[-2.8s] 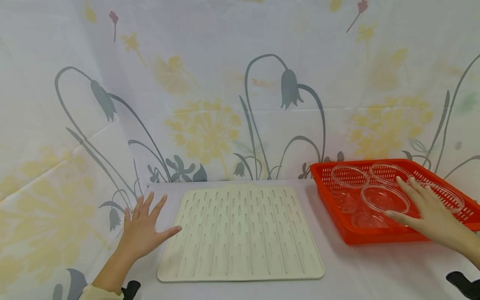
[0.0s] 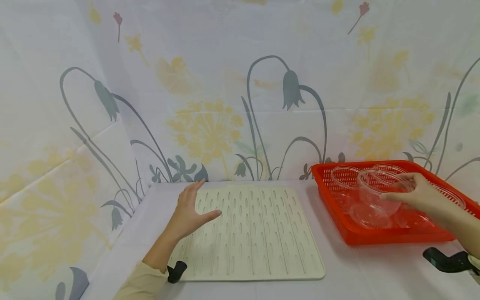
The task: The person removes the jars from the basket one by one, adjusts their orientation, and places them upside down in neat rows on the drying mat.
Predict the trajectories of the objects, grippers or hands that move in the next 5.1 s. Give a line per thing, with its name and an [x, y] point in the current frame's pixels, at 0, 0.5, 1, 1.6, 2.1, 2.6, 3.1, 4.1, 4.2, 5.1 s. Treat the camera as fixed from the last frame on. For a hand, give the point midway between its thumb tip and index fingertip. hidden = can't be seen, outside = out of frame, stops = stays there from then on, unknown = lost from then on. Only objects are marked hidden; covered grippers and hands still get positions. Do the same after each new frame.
clear plastic jar: hidden hidden [356, 183] [335, 182] [319, 184] [304, 185] [293, 187] [277, 192] stops
left hand: [215, 195] [222, 193] [229, 191] [238, 190] [246, 189] unknown

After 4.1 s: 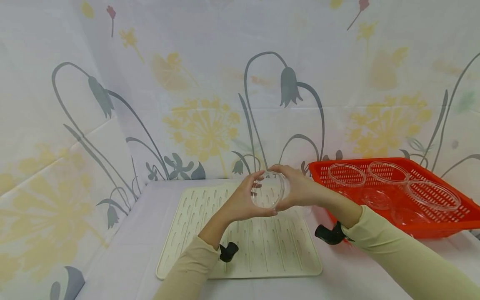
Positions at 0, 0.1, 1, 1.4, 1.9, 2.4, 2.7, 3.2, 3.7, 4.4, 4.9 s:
clear plastic jar: [275, 190] [275, 190] [275, 188] [277, 187] [276, 186] [276, 185] [275, 184] [271, 182] [268, 181] [261, 178] [251, 180]
left hand: [272, 190] [271, 191] [263, 187] [261, 185] [260, 189] [261, 191] [261, 193] [263, 198] [262, 194] [243, 201] [222, 212]
right hand: [274, 189] [273, 189] [298, 186] [298, 188] [297, 179] [295, 176] [297, 173] [286, 176] [283, 174] [276, 171] [262, 175]

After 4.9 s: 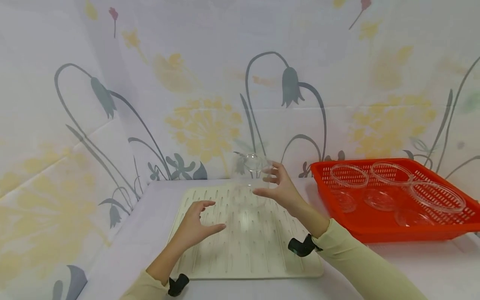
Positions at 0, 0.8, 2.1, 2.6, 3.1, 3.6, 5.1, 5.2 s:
clear plastic jar: [252, 181] [240, 181] [212, 190] stops
left hand: [223, 213] [188, 225] [174, 237] stops
right hand: [263, 176] [253, 175] [220, 183] [217, 182] [220, 185] [222, 188] [270, 169] [273, 167]

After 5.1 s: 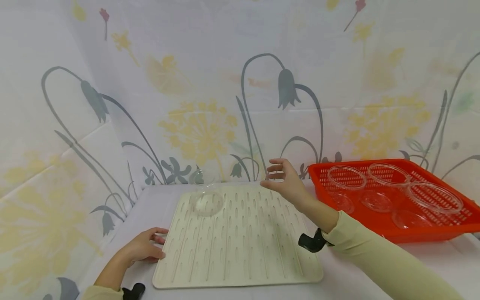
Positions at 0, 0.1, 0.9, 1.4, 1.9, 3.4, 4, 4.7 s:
right hand: [267, 172] [271, 170] [304, 160] [324, 154] [337, 154] [352, 174] [349, 182] [347, 178]

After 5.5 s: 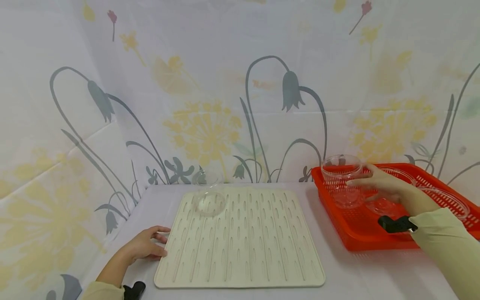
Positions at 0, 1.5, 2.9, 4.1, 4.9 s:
clear plastic jar: [344, 181] [342, 170] [301, 185] [275, 203] [272, 206]
left hand: [171, 241] [200, 217] [227, 212] [250, 210] [258, 206]
right hand: [353, 173] [347, 164] [307, 179] [282, 202] [276, 207]

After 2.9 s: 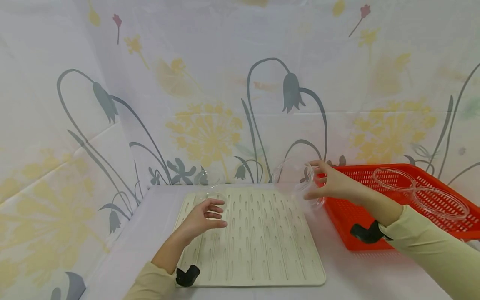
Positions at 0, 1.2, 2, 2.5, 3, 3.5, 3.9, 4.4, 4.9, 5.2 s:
clear plastic jar: [301, 184] [276, 202] [273, 205] [273, 206] [272, 203] [273, 203] [274, 204] [275, 206] [275, 202] [273, 198]
left hand: [228, 212] [251, 209] [259, 205] [263, 203] [258, 201] [254, 199] [254, 198] [258, 207] [263, 211] [265, 212]
right hand: [308, 179] [283, 202] [277, 206] [277, 207] [292, 198] [295, 205] [298, 199] [297, 190] [291, 188] [285, 193]

